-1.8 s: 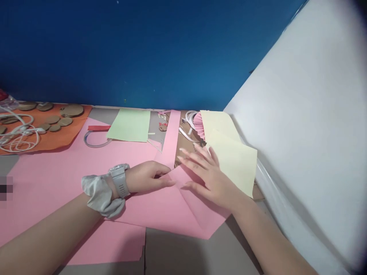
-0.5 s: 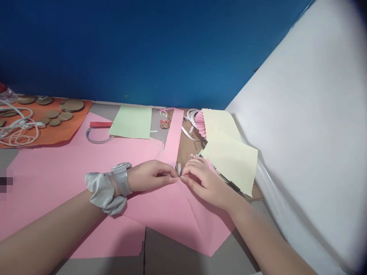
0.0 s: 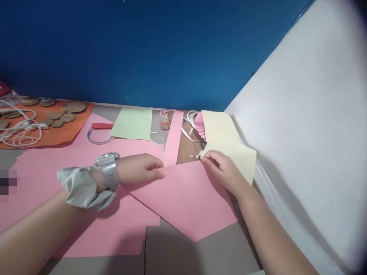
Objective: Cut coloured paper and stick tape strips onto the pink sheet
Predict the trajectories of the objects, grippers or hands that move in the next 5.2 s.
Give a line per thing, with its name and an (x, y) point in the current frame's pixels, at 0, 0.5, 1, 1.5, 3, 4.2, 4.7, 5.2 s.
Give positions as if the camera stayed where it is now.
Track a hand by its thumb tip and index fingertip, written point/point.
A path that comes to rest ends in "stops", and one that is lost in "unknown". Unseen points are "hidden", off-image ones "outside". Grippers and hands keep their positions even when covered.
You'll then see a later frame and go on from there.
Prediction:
large creased pink paper square: (175, 197) (168, 191) (149, 195) (149, 189) (143, 184) (139, 180) (139, 179) (138, 184)
small pink paper piece: hidden hidden hidden (182, 198) (175, 188) (168, 174) stops
left hand: (166, 175)/(153, 177) (160, 161)/(143, 163) (139, 162)/(125, 166) (145, 190)/(149, 164) (145, 189)/(143, 161) (142, 185)/(139, 158) (143, 188)/(139, 158) (146, 197)/(139, 157)
right hand: (202, 158)/(208, 167) (203, 157)/(206, 166) (191, 165)/(197, 174) (176, 160)/(179, 166) (180, 160)/(187, 169) (181, 162)/(189, 170) (182, 163)/(191, 171) (182, 174)/(199, 180)

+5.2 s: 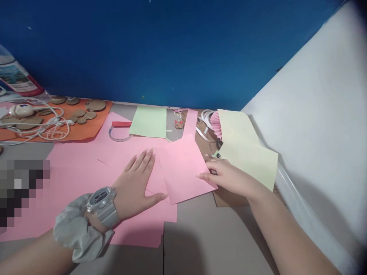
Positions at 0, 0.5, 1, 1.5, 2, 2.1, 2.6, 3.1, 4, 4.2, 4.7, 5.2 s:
large creased pink paper square: (157, 180) (156, 179) hidden hidden hidden hidden (159, 185) (164, 182) (172, 177) (175, 178) (174, 178) (162, 150)
small pink paper piece: (185, 170) (185, 167) (187, 167) (188, 168) (188, 168) (189, 169) (184, 151) (191, 145) stops
right hand: (200, 172)/(218, 179) (202, 172)/(212, 182) (202, 176)/(212, 182) (205, 174)/(220, 179) (204, 176)/(221, 179) (204, 176)/(221, 180) (214, 148)/(213, 157) (187, 170)/(179, 158) (192, 167)/(196, 179) (196, 172)/(204, 180) (192, 173)/(201, 182) (195, 160)/(206, 170)

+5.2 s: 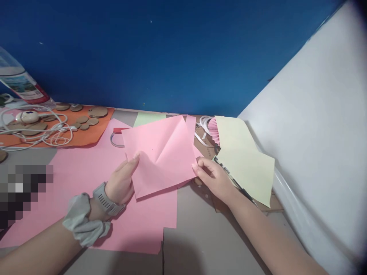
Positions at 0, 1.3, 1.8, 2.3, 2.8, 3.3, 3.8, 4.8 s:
large creased pink paper square: (162, 156) (177, 176) (169, 171) (173, 191) (172, 203) (178, 196) (174, 164) (180, 153)
left hand: (142, 154)/(151, 155) (139, 162)/(138, 174) (153, 165)/(154, 167) (160, 171)/(146, 181) (161, 178)/(146, 186) (160, 175)/(153, 181) (152, 165)/(153, 168) (143, 154)/(135, 160)
right hand: (193, 165)/(204, 175) (206, 170)/(203, 175) (194, 186)/(190, 183) unknown

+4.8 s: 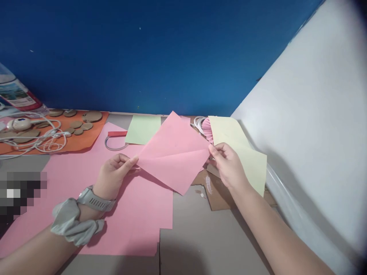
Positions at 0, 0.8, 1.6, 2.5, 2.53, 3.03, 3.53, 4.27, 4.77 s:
large creased pink paper square: (174, 154) (169, 191) (170, 191) (169, 187) (169, 188) (171, 188) (166, 182) (165, 193) (153, 198)
small pink paper piece: (173, 147) (173, 147) (176, 151) (181, 139) stops
left hand: (137, 157)/(130, 163) (167, 211)/(173, 181) (167, 210)/(175, 188) (166, 209)/(169, 177) (166, 209)/(168, 176) (167, 208)/(166, 175) (145, 166)/(145, 166) (144, 165)/(137, 177) unknown
right hand: (211, 146)/(214, 152) (169, 195)/(164, 168) (189, 153)/(189, 155) (187, 163)/(193, 168) (188, 163)/(194, 169) (192, 161)/(198, 171) (192, 162)/(192, 169) (192, 158)/(195, 166) (211, 146)/(211, 157)

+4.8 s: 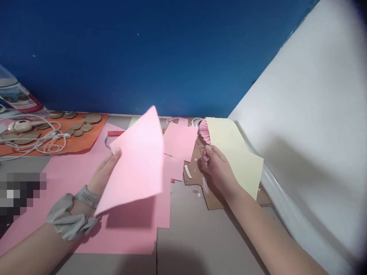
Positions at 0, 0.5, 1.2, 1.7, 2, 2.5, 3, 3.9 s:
large creased pink paper square: (150, 196) (141, 200) (158, 195) (161, 200) stops
thin roll of tape: (111, 141) (111, 141) (113, 144) (117, 147) (157, 176) (146, 169) (144, 169) (148, 177)
right hand: (207, 146)/(208, 156) (193, 157)/(182, 155) (180, 171)/(189, 179) (180, 172)/(180, 171) (177, 180)/(171, 159) (170, 195)/(156, 174) (168, 193)/(155, 174) (165, 189)/(166, 187)

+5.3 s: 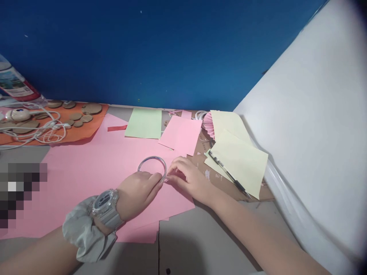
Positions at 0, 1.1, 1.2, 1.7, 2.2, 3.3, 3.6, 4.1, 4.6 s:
thin roll of tape: (152, 170) (162, 194) (162, 194) (162, 193) (162, 194) (152, 194) (136, 201) (116, 206) (112, 208)
left hand: (162, 182)/(157, 187) (171, 214)/(166, 213) (172, 213)/(166, 212) (173, 213)/(167, 212) (172, 212)/(167, 212) (156, 221)/(153, 222) (136, 225)/(138, 228) (115, 230)/(120, 230) (117, 226)/(117, 233)
right hand: (168, 177)/(169, 176) (193, 193)/(197, 199) (193, 194)/(197, 201) (193, 194)/(197, 199) (190, 195)/(195, 199) stops

